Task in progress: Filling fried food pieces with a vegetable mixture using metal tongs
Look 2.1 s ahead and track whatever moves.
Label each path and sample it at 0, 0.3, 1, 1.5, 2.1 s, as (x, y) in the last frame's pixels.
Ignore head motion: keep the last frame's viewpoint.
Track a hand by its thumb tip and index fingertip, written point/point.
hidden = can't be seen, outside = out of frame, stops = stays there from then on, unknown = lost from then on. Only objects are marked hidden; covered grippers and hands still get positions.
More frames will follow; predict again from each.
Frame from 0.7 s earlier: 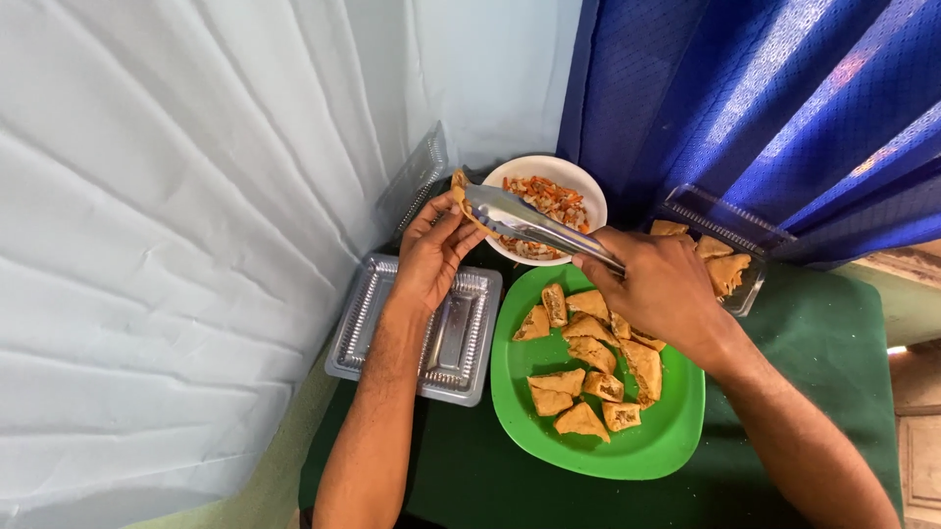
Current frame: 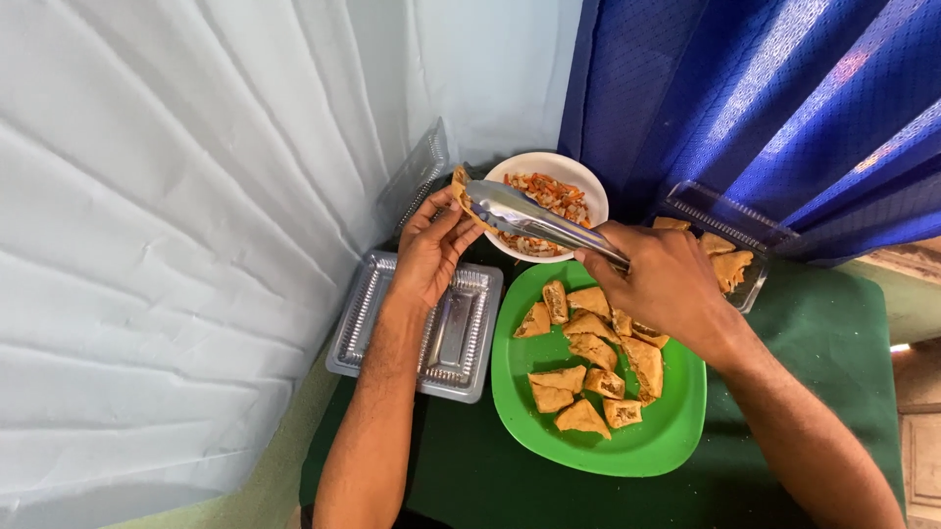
metal tongs: (544, 223) (568, 197) (571, 197) (573, 223) (569, 197)
stuffed fried tofu piece: (466, 195) (461, 195) (446, 194) (448, 192) (457, 195)
left hand: (455, 205)/(458, 191) (443, 196)/(448, 183) (430, 198)/(435, 192) (431, 196)/(436, 189) (442, 198)/(446, 186)
right hand: (586, 255)/(595, 252) (615, 236)/(618, 221) (599, 222)/(609, 198) (606, 245)/(610, 212) (605, 229)/(612, 197)

